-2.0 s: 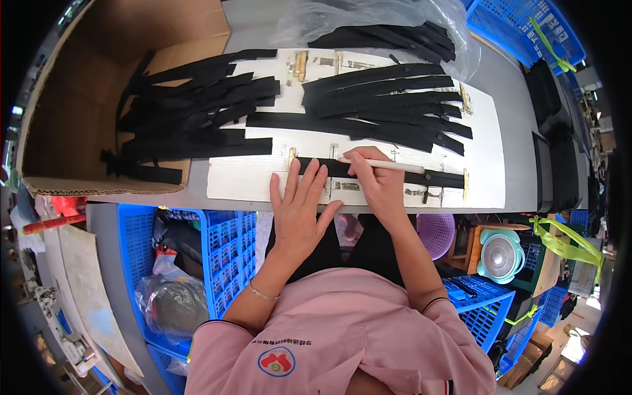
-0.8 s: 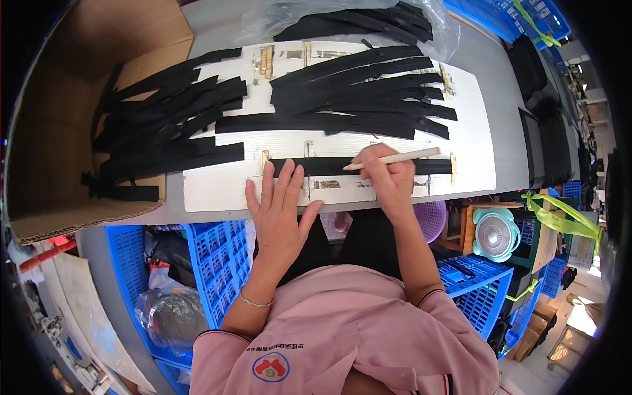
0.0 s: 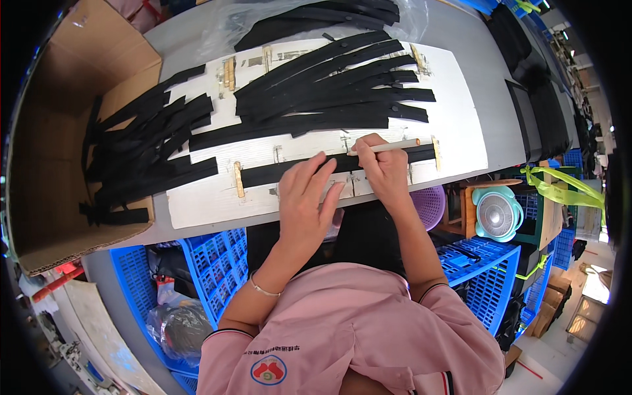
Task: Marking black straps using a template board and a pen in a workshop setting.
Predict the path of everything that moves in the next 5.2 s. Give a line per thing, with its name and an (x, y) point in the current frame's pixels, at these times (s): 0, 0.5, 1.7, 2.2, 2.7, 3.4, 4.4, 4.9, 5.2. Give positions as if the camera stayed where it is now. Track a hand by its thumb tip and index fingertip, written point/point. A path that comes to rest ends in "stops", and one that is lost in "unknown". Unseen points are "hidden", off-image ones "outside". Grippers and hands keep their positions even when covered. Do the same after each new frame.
white marking pen: (385, 147) (381, 150) (439, 148) (430, 149) (433, 150) (452, 152) (449, 152) (384, 194) (429, 190)
black zipper strap: (341, 163) (341, 163) (342, 163) (337, 166) (336, 165) (337, 106) stops
black zipper strap: (155, 185) (155, 185) (155, 185) (155, 185) (155, 185) (155, 185) (181, 184) (316, 175) (357, 161)
left hand: (335, 188)/(330, 162) (338, 173)/(337, 165) (389, 166)/(391, 159) (390, 161)/(393, 154) (391, 160)/(395, 154) (365, 135)/(362, 105) (235, 166)/(228, 161) (351, 175)/(354, 153) (321, 190)/(315, 162)
right hand: (360, 143)/(354, 149) (356, 151)/(355, 162) (417, 142)/(409, 148) (411, 147)/(406, 148) (412, 152)/(407, 155) (433, 145)/(424, 150) (426, 143)/(418, 144) (373, 181)/(380, 160) (421, 174)/(427, 154)

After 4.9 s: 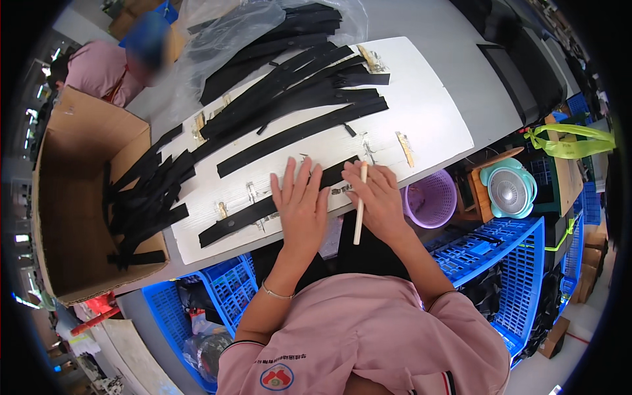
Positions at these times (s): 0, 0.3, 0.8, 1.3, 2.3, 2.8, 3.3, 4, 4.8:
white marking pen: (360, 202) (411, 187) (419, 182) (406, 154) (416, 150) (351, 161) (356, 166) (357, 160) (354, 158)
black zipper strap: (278, 202) (315, 181) (313, 182) (313, 182) (309, 185) (307, 187) (302, 188) (299, 190) (297, 191)
left hand: (327, 192)/(323, 171) (301, 211)/(289, 187) (344, 207)/(335, 176) (343, 206)/(334, 177) (318, 217)/(303, 187) (320, 215)/(307, 186) (323, 216)/(306, 188) (271, 214)/(241, 192) (281, 231)/(255, 208)
right hand: (349, 192)/(346, 172) (400, 173)/(398, 151) (406, 164)/(400, 145) (382, 155)/(377, 152) (392, 152)/(387, 165) (324, 166)/(322, 170) (328, 169)/(327, 177) (332, 166)/(331, 179) (329, 161)/(326, 174)

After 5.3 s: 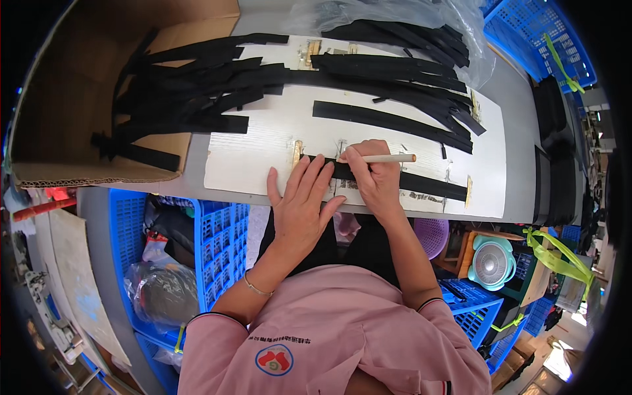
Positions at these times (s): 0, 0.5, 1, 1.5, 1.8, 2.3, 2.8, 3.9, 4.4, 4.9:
white marking pen: (378, 159) (377, 157) (373, 165) (384, 203) (400, 220) (397, 192) (413, 223) (452, 225) (385, 174) (379, 175)
black zipper strap: (388, 178) (387, 177) (386, 176) (387, 181) (388, 175) (390, 153) (390, 132) stops
black zipper strap: (346, 82) (346, 82) (346, 82) (346, 82) (346, 82) (347, 83) (368, 156) (386, 178) stops
right hand: (345, 155)/(343, 160) (347, 151)/(347, 160) (344, 160)/(346, 171) (352, 183)/(352, 181) (391, 204)/(399, 183) (394, 182)/(394, 159) (403, 208)/(407, 196) (453, 201)/(458, 186) (353, 162)/(349, 158) (349, 164)/(346, 162)

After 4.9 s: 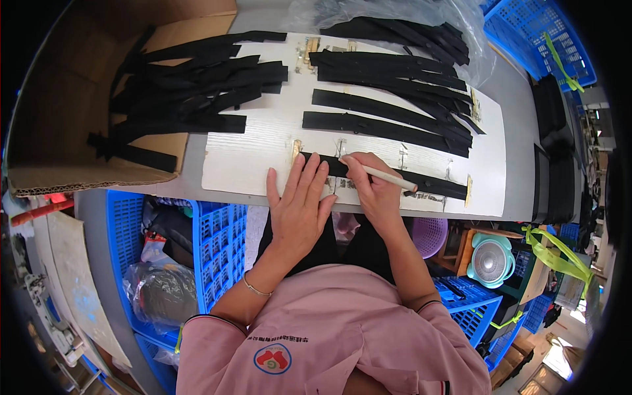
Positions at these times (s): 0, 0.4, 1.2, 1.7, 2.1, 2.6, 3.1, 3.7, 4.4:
white marking pen: (379, 174) (376, 177) (430, 182) (430, 182) (426, 185) (478, 191) (465, 189) (465, 192) (477, 201)
black zipper strap: (397, 113) (397, 113) (397, 113) (397, 113) (397, 113) (397, 113) (397, 113) (397, 113) (397, 76)
black zipper strap: (391, 130) (391, 130) (391, 130) (391, 130) (391, 130) (391, 130) (391, 130) (391, 130) (393, 90)
black zipper strap: (387, 175) (388, 175) (385, 177) (385, 176) (385, 176) (383, 174) (378, 175) (378, 175) (382, 104)
left hand: (329, 198)/(325, 166) (330, 197)/(324, 165) (327, 197)/(322, 166) (390, 185)/(391, 177) (388, 184)/(390, 177) (386, 183)/(388, 177) (432, 192)/(434, 185) (430, 190)/(433, 184) (419, 116)/(422, 93)
right hand: (349, 163)/(346, 161) (346, 168)/(342, 173) (408, 168)/(403, 173) (408, 168)/(403, 170) (401, 176)/(400, 184) (462, 176)/(451, 182) (450, 178)/(442, 178) (450, 183)/(443, 188) (464, 182)/(452, 189)

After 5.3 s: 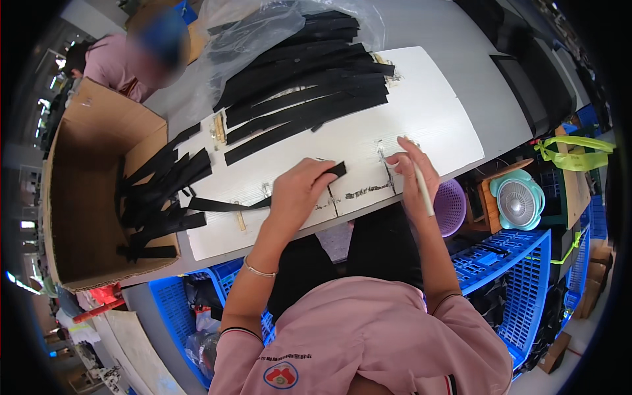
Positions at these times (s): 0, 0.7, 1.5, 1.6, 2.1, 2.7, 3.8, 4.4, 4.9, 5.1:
white marking pen: (422, 185) (424, 198) (363, 195) (335, 189) (308, 189) (309, 194) (365, 171) (362, 176) (427, 151) (422, 152)
black zipper strap: (269, 201) (329, 186) (328, 188) stops
left hand: (325, 177)/(323, 164) (307, 211)/(303, 195) (295, 228)/(278, 206) (296, 228)/(277, 205) unknown
right hand: (398, 159)/(396, 147) (410, 182)/(416, 163) (336, 183)/(326, 172) (305, 188)/(299, 185) (284, 195)/(284, 193) (286, 203)/(289, 207) (340, 171)/(341, 176) (338, 179)/(342, 188) (404, 147)/(397, 159) (399, 149)/(392, 159)

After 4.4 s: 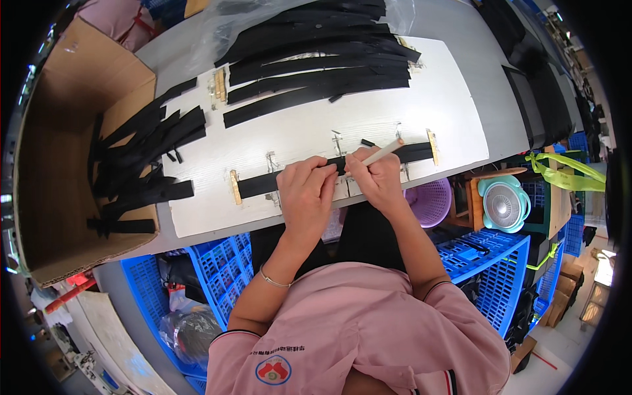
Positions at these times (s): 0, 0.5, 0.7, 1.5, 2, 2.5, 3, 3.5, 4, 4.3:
white marking pen: (375, 157) (439, 142) (434, 143) (425, 146) (448, 153) (444, 151) (408, 149) (388, 196) (426, 194) (429, 193)
black zipper strap: (336, 166) (335, 165) (333, 169) (330, 169) (331, 141) (331, 123) (333, 119) stops
black zipper strap: hidden hidden hidden hidden (147, 148) (147, 144) (187, 166) (310, 169) (340, 166) (335, 166)
left hand: (332, 176)/(332, 169) (338, 175)/(338, 168) (378, 164)/(380, 158) (386, 161)/(387, 156) (350, 151)/(367, 123) (190, 145)/(188, 119) (240, 168)/(237, 160) (353, 178)/(355, 159) (311, 206)/(289, 176) (293, 210)/(263, 182)
right hand: (350, 157)/(351, 167) (418, 134)/(408, 145) (413, 135)/(403, 144) (404, 144)/(401, 153) (426, 143)/(417, 153) (423, 140)/(413, 143) (397, 132)/(399, 105) (375, 185)/(385, 160) (418, 172)/(424, 154) (425, 168)/(425, 152)

